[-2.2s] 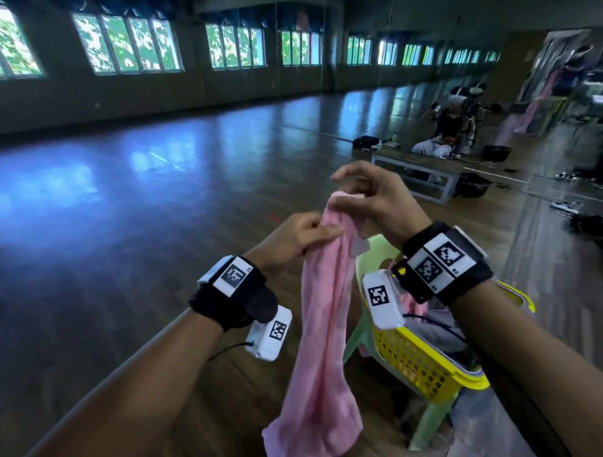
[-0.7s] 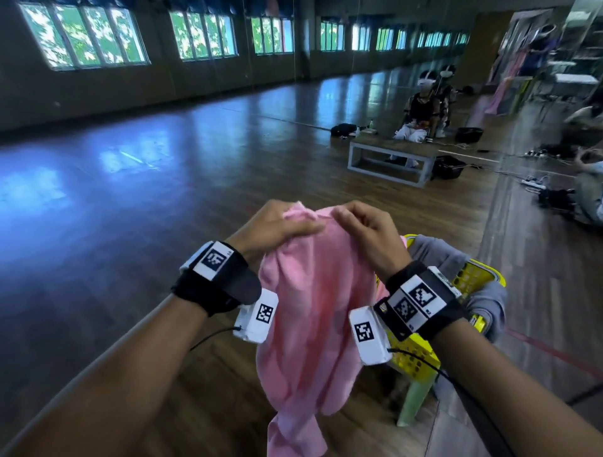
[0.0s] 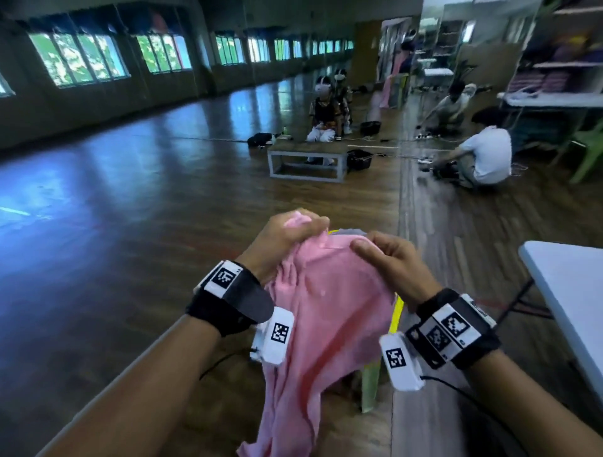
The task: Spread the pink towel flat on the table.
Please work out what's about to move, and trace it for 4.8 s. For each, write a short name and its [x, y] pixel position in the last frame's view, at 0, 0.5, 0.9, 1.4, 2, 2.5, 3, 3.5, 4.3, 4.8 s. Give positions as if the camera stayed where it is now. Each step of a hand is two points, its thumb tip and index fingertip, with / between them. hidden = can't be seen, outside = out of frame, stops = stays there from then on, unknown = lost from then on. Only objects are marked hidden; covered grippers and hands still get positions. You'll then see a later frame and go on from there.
pink towel: [306, 353] [523, 303] [553, 239] [557, 173] outside outside outside outside outside outside
left hand: [328, 222]/[325, 226] [521, 207]/[512, 202] [532, 166]/[521, 164] [551, 108]/[563, 102] [595, 206]/[595, 207] outside outside outside outside outside
right hand: [354, 239]/[355, 258] [557, 242]/[563, 262] [594, 197]/[592, 199] outside outside outside outside outside outside outside

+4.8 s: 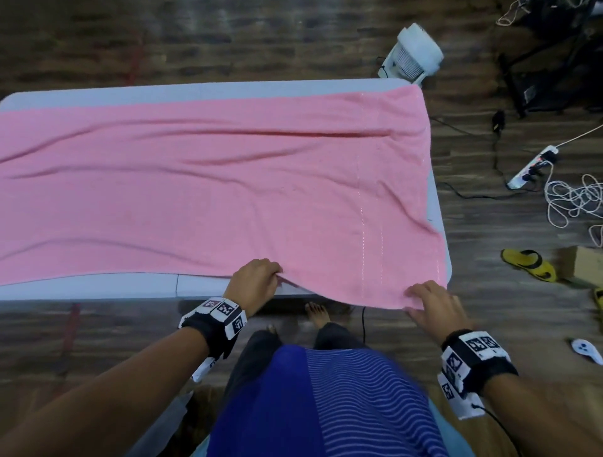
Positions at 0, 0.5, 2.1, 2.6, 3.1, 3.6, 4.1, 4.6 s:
pink towel: [217, 190] [189, 203] [111, 205] [86, 214] [124, 210] [246, 169] stops
left hand: [274, 275]/[280, 270] [227, 298]/[240, 287] [26, 310]/[38, 299] outside outside unknown
right hand: [409, 313]/[410, 299] [291, 300]/[292, 297] [60, 316]/[65, 295] [60, 312]/[44, 312] [91, 321]/[97, 313] unknown

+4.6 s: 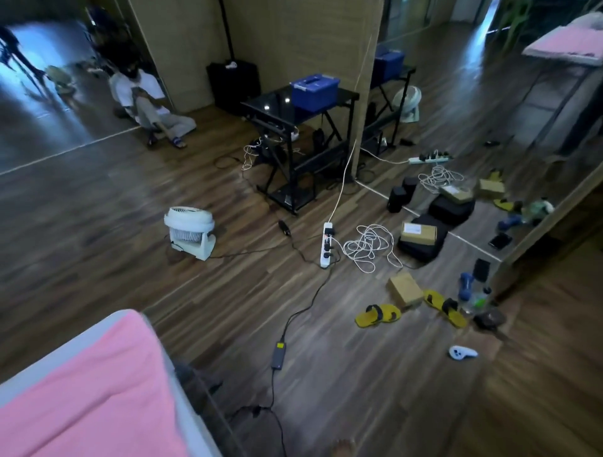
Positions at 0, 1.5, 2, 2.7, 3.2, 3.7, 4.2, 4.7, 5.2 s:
pink towel: [89, 410] [89, 410] [89, 410] outside outside outside outside outside outside

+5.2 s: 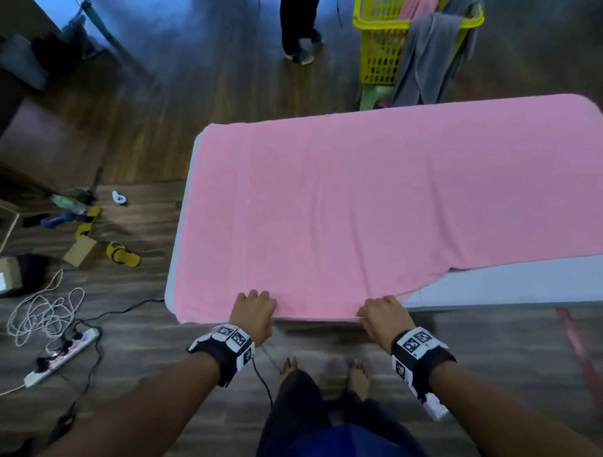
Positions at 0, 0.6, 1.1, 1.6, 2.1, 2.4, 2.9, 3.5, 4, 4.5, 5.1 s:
pink towel: [396, 203] [402, 199] [461, 195] [525, 197] [497, 197] [519, 195] [584, 202] [578, 211] [504, 192] [485, 172] [519, 176]
left hand: [272, 321]/[271, 309] [343, 314]/[344, 311] [430, 310]/[430, 308] [527, 308]/[524, 302] [579, 307]/[567, 288] [583, 307]/[578, 300] [585, 317]/[584, 305] [580, 335]/[584, 326] [572, 249]/[555, 229] [558, 255]/[536, 199] outside/[585, 189]
right hand: [363, 316]/[361, 316] [443, 307]/[446, 310] [475, 308]/[477, 308] [564, 304]/[556, 305] outside outside outside outside outside [546, 177]/[532, 143] [576, 163]/[566, 131]

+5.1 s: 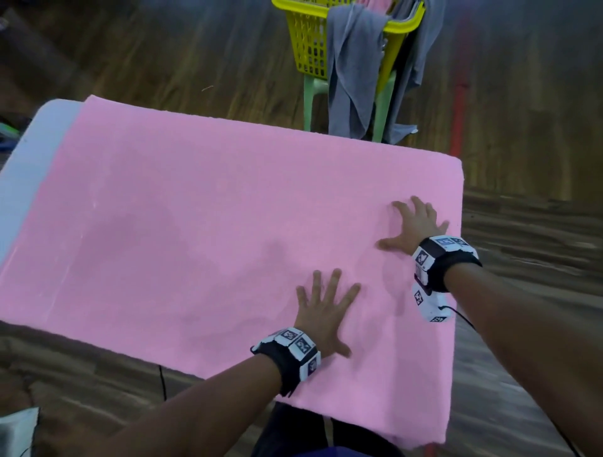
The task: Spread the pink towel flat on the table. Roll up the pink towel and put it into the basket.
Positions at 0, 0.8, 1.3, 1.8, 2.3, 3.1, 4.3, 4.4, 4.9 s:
pink towel: [278, 250] [304, 256] [74, 205] [74, 205] [74, 205] [74, 205] [74, 205] [74, 205] [86, 184]
left hand: [348, 354]/[355, 283] [361, 376]/[366, 301] unknown
right hand: [378, 247]/[393, 204] [401, 283]/[405, 229] unknown

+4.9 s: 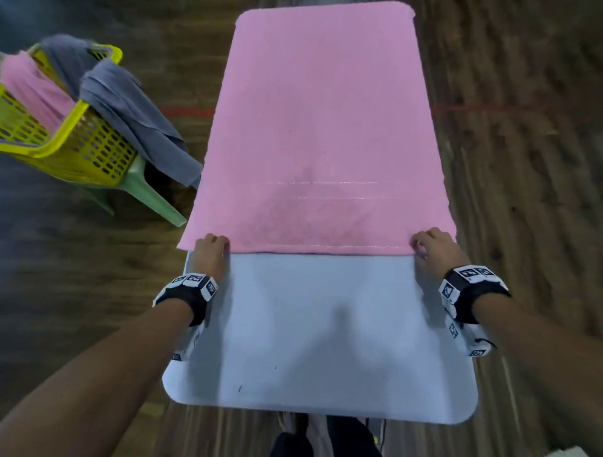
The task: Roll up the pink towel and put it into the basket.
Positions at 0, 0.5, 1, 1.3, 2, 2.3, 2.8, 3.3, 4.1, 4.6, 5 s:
pink towel: [322, 108] [317, 125] [297, 188] [296, 205] [311, 198] [311, 202] [311, 190] [311, 184] [312, 171] stops
left hand: [224, 250]/[225, 248] [208, 276]/[213, 271] [179, 384]/[186, 375] [177, 401]/[183, 394] [173, 377]/[172, 369] [175, 392]/[178, 375] [177, 367]/[181, 368] [181, 370]/[186, 350] [185, 356]/[189, 340] [183, 355]/[189, 339] [194, 346]/[193, 343]
right hand: [425, 258]/[415, 250] [434, 286]/[424, 279] [447, 404]/[435, 390] [444, 430]/[440, 415] [464, 393]/[464, 385] [456, 409]/[451, 393] [472, 387]/[465, 385] [458, 391]/[453, 372] [454, 378]/[449, 356] [453, 369]/[448, 360] [448, 353]/[444, 345]

